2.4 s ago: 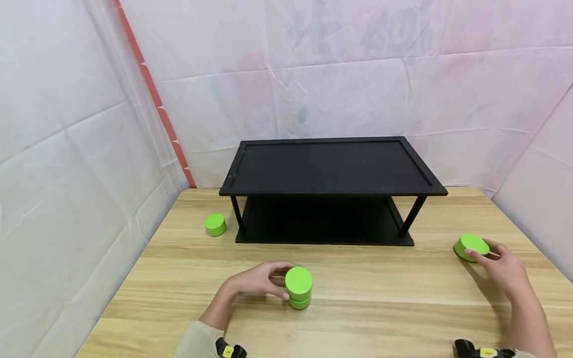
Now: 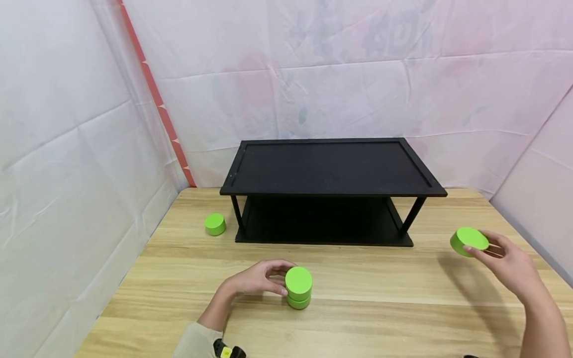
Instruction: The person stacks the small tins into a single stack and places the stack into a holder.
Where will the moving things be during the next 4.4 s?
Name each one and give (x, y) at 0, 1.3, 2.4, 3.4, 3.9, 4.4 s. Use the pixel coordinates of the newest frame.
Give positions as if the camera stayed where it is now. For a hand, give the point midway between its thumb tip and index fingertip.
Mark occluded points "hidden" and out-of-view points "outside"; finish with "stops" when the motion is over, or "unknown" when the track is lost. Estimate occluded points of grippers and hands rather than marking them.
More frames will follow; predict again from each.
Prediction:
small round green tin: (469, 242) (455, 241) (444, 239) (429, 239) (420, 239) (411, 240)
right hand: (484, 242) (471, 243) (459, 240) (444, 240) (433, 239) (423, 240)

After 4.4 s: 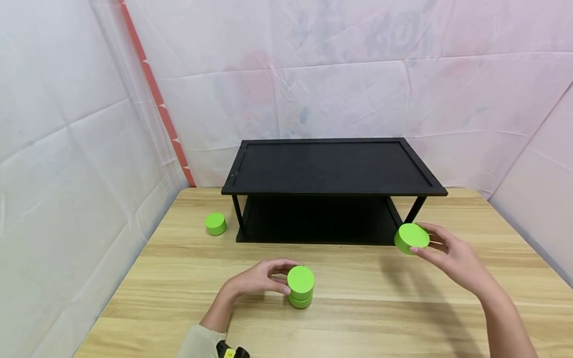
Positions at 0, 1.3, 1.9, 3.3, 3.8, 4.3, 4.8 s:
small round green tin: (412, 239) (392, 243) (384, 244) (372, 244) (367, 245) (363, 246) (360, 247)
right hand: (424, 239) (403, 244) (394, 244) (381, 245) (375, 244) (371, 246) (368, 247)

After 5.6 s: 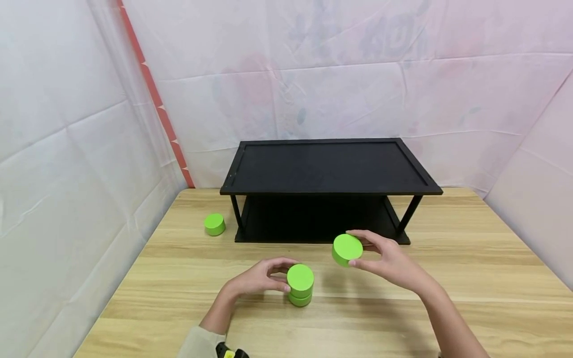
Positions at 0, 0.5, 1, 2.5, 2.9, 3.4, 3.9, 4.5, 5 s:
small round green tin: (347, 250) (341, 253) (336, 255) (315, 265) (311, 266) (305, 270) (301, 270) stops
right hand: (355, 252) (347, 255) (341, 257) (321, 265) (316, 268) (311, 270) (306, 272) stops

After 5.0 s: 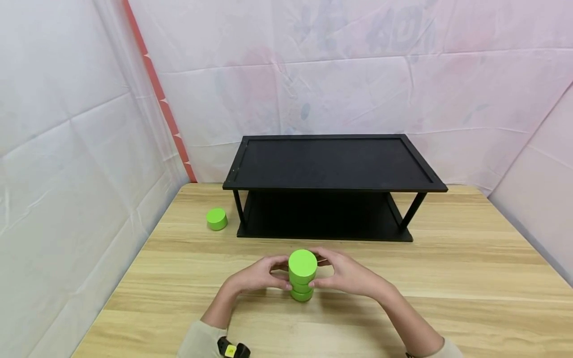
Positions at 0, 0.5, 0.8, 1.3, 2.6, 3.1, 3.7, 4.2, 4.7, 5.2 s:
small round green tin: (303, 266) (303, 266) (303, 266) (303, 267) (308, 262) (313, 260) (318, 258) stops
stack of two green tins: (302, 287) (302, 288) (303, 287) (303, 288) (307, 284) (312, 282) stops
left hand: (301, 279) (303, 282) (304, 285) (305, 286) (311, 283) (314, 279) (319, 278) (321, 278) (320, 278) (314, 276)
right hand: (310, 271) (311, 279) (310, 282) (310, 283) (316, 285) (327, 273) (327, 272) (324, 272) (324, 272) (326, 268)

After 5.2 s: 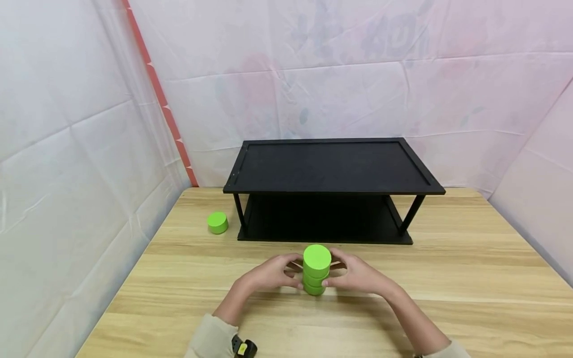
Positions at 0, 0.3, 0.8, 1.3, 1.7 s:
left hand: (313, 278) (311, 278) (305, 274) (287, 259) unknown

